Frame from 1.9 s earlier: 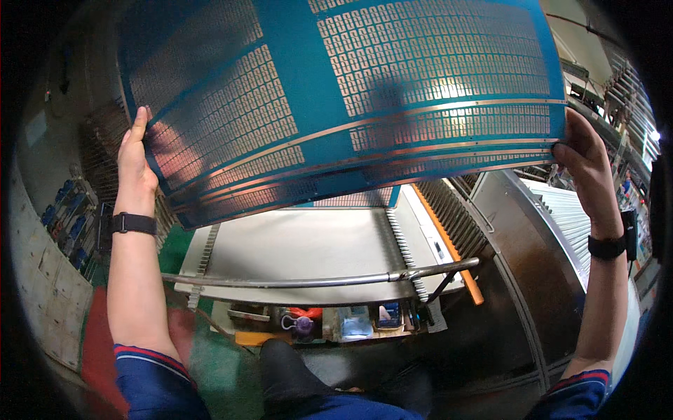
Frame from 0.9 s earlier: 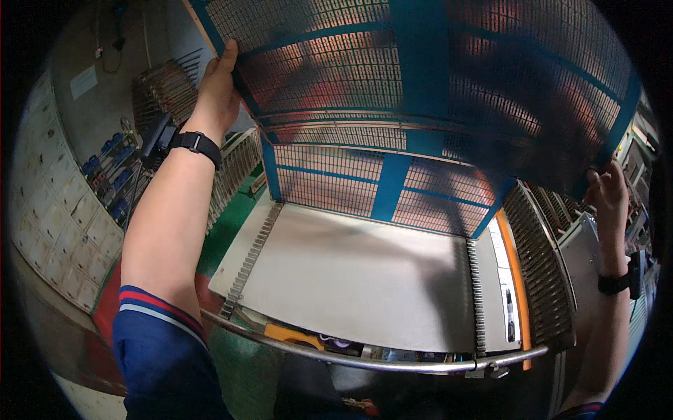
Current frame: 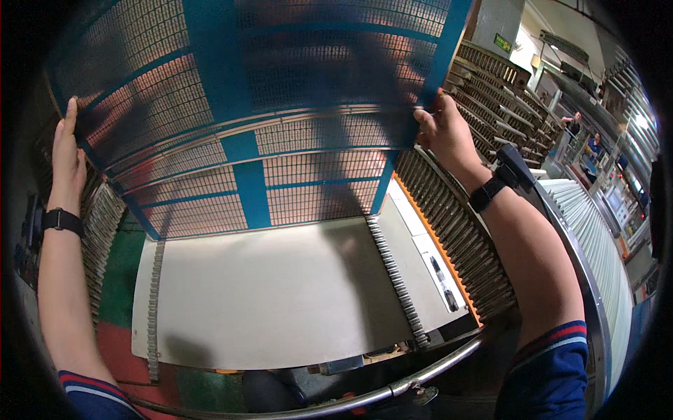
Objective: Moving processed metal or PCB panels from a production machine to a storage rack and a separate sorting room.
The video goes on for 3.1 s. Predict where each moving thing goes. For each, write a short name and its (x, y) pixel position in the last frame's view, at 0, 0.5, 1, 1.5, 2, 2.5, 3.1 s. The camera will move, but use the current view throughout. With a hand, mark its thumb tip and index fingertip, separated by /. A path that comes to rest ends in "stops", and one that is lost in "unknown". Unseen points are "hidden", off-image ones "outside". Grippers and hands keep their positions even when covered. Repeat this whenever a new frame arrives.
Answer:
blue circuit panel with copper grid: (226, 58) (230, 67) (235, 61) (218, 68) (235, 63) (230, 70) (221, 79)
left hand: (73, 101)/(73, 108) (82, 104)/(90, 106) (88, 106)/(95, 114) (79, 117)/(82, 123) (92, 114)/(99, 119) (85, 110)/(90, 118) (83, 112)/(69, 125)
right hand: (418, 111)/(427, 100) (414, 119)/(420, 106) (433, 115)/(434, 105) (410, 125)/(417, 117) (439, 122)/(444, 107) (430, 135)/(424, 109) (418, 134)/(422, 123)

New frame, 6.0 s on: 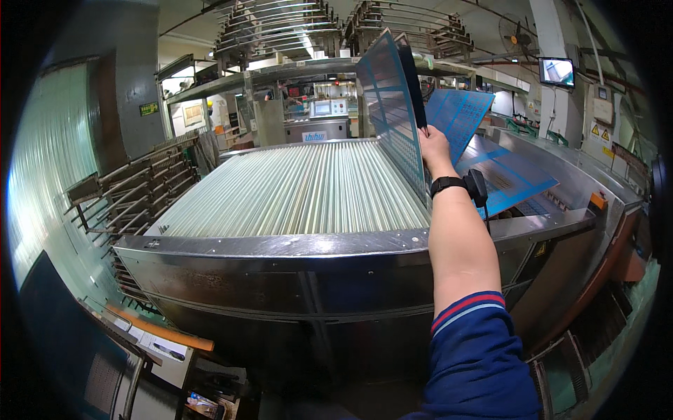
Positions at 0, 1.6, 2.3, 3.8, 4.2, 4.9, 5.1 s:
blue circuit panel with copper grid and circles: (391, 110) (261, 170) (258, 204) hidden hidden hidden hidden
right hand: (415, 129)/(419, 132) (318, 190)/(316, 183) (295, 225)/(283, 221) (46, 262)/(49, 259) (49, 272)/(51, 269) (126, 387)/(131, 379) (239, 413)/(231, 405)

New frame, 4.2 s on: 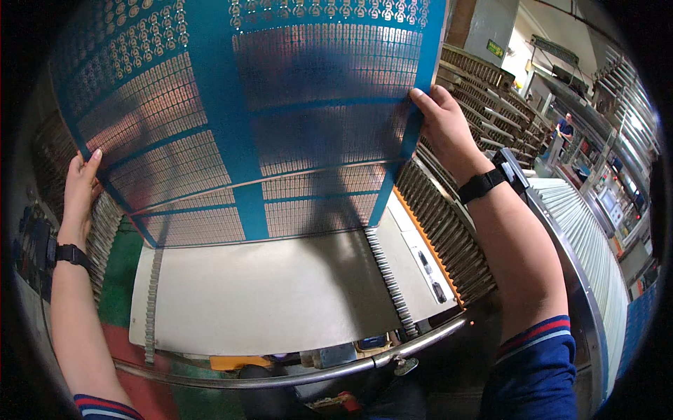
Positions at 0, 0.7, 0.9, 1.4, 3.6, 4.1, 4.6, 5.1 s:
blue circuit panel with copper grid and circles: (226, 94) (239, 166) (270, 169) stops
blue circuit panel with repeated copper motifs: hidden hidden hidden hidden hidden hidden (640, 241) (577, 249)
left hand: (98, 147)/(94, 149) (90, 143)/(73, 138) (168, 144)/(163, 118) (408, 355)/(401, 324) (397, 358)/(366, 351) (332, 353)/(329, 338) (380, 347)/(356, 324) (363, 339)/(361, 313)
right hand: (416, 87)/(409, 86) (496, 358)/(491, 344) (414, 378)/(412, 364) (369, 347)/(367, 334) unknown

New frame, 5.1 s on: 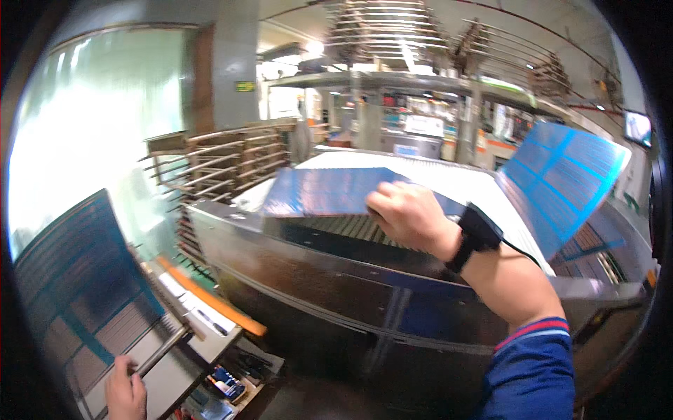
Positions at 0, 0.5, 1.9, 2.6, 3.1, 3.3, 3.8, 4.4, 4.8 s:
left hand: (137, 376)/(131, 362) (142, 388)/(131, 374) (162, 376)/(143, 352) unknown
right hand: (377, 212)/(382, 207) (367, 238)/(368, 233) unknown

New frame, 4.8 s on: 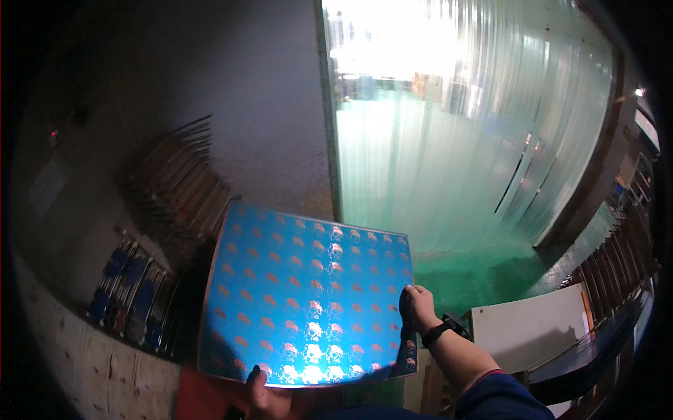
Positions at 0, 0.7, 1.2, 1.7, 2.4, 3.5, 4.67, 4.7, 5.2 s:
blue circuit panel with repeated copper motifs: (313, 296) (403, 201) (407, 180) (447, 150) (384, 118) (357, 83) (351, 78) (351, 78) (346, 85)
left hand: (259, 374)/(264, 348) (385, 217)/(385, 216) (389, 187)/(387, 183) (420, 140)/(421, 143) (375, 109)/(375, 111) (341, 93)/(344, 94) (326, 86)/(324, 88) (325, 85)/(324, 87) (336, 82)/(334, 84)
right hand: (408, 287)/(405, 291) (467, 224)/(465, 229) (469, 203)/(468, 208) (483, 195)/(475, 194) (423, 136)/(419, 138) (374, 77)/(373, 78) (354, 75)/(356, 75) (354, 75)/(355, 75) (349, 84)/(350, 84)

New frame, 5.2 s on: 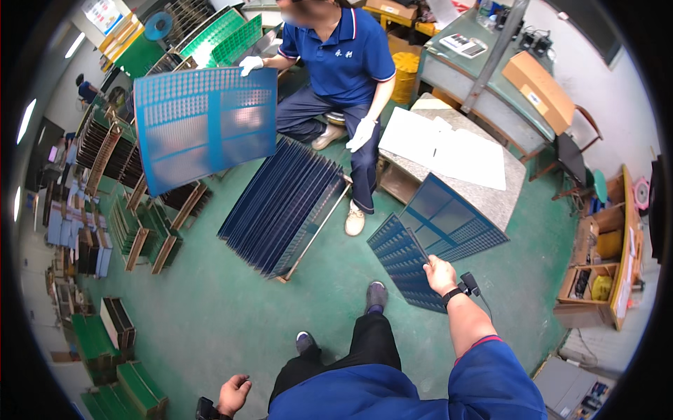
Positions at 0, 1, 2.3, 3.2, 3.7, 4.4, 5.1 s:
blue circuit panel with repeated copper motifs: (408, 265) (422, 208) (407, 206) hidden hidden hidden hidden
left hand: (250, 384)/(246, 378) (294, 368)/(296, 363) (304, 377)/(303, 374) outside outside outside unknown
right hand: (426, 267)/(430, 264) (444, 201)/(450, 202) (411, 207)/(410, 204) (283, 284)/(291, 278) (139, 402)/(140, 401) outside unknown

